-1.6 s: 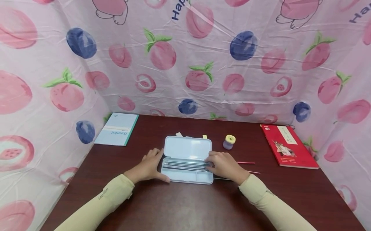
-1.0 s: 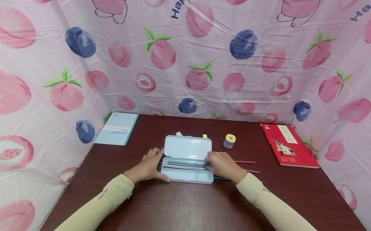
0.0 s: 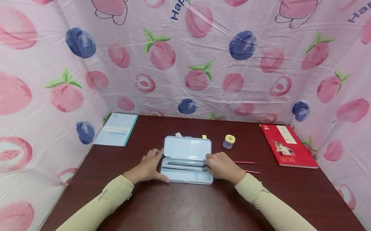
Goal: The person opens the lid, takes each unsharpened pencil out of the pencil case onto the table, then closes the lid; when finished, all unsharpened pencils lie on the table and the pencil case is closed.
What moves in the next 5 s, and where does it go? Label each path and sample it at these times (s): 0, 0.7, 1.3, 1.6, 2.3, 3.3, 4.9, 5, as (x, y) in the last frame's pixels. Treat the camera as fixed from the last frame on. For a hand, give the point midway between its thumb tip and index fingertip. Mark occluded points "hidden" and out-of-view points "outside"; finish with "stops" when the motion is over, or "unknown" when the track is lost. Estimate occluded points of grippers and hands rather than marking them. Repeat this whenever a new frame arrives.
teal green pencil: (187, 162) (187, 162) (189, 162) (196, 162) (215, 162) (233, 159) (232, 157) (232, 156)
right hand: (209, 167) (210, 167) (213, 165) (221, 166) (239, 168) (257, 165) (250, 159) (248, 157)

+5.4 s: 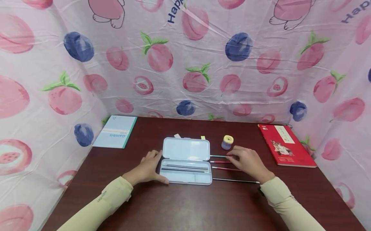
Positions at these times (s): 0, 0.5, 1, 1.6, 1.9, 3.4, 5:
dark blue pencil with white eraser: (185, 167) (185, 167) (185, 167) (187, 167) (187, 167) (199, 168) (227, 180)
right hand: (230, 158) (211, 167) (208, 167) (208, 170) (208, 169) (223, 172) (252, 186)

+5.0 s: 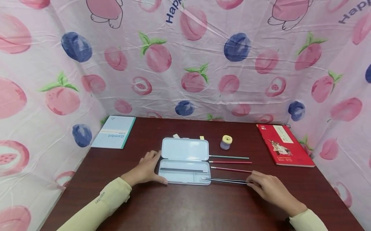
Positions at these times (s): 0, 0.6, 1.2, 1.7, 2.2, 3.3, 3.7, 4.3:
dark blue pencil with white eraser: (225, 180) (234, 185) (237, 188) (237, 187) (236, 188) stops
right hand: (251, 186) (258, 190) (262, 191) (261, 192) (260, 190) (211, 172) (207, 173) (206, 173)

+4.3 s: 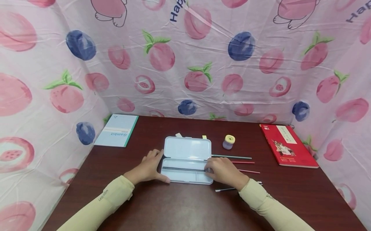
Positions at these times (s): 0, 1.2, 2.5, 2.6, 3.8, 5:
gray-blue pencil: (184, 169) (186, 169) (189, 169) (189, 169) (203, 172) (215, 186)
right hand: (209, 173) (211, 172) (214, 172) (214, 172) (229, 179) (241, 190)

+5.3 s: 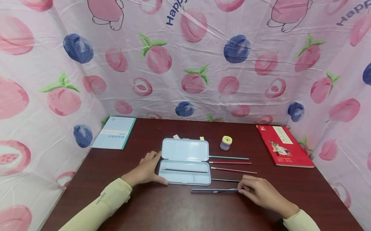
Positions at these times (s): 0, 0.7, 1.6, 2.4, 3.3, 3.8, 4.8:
gray-blue pencil: (217, 190) (227, 197) (233, 195) stops
right hand: (242, 192) (252, 198) (257, 199) (250, 191) (211, 169) (206, 171) (209, 173)

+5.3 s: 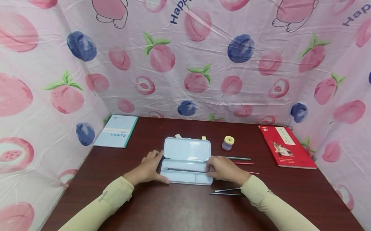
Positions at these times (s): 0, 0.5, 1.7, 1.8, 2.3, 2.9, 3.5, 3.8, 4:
dark gray pencil with lettering: (187, 170) (188, 170) (189, 170) (189, 170) (194, 170) (203, 169) (215, 167) (224, 166) (226, 165)
right hand: (210, 173) (210, 174) (213, 173) (213, 173) (218, 173) (228, 173) (240, 172) (247, 171) (249, 170)

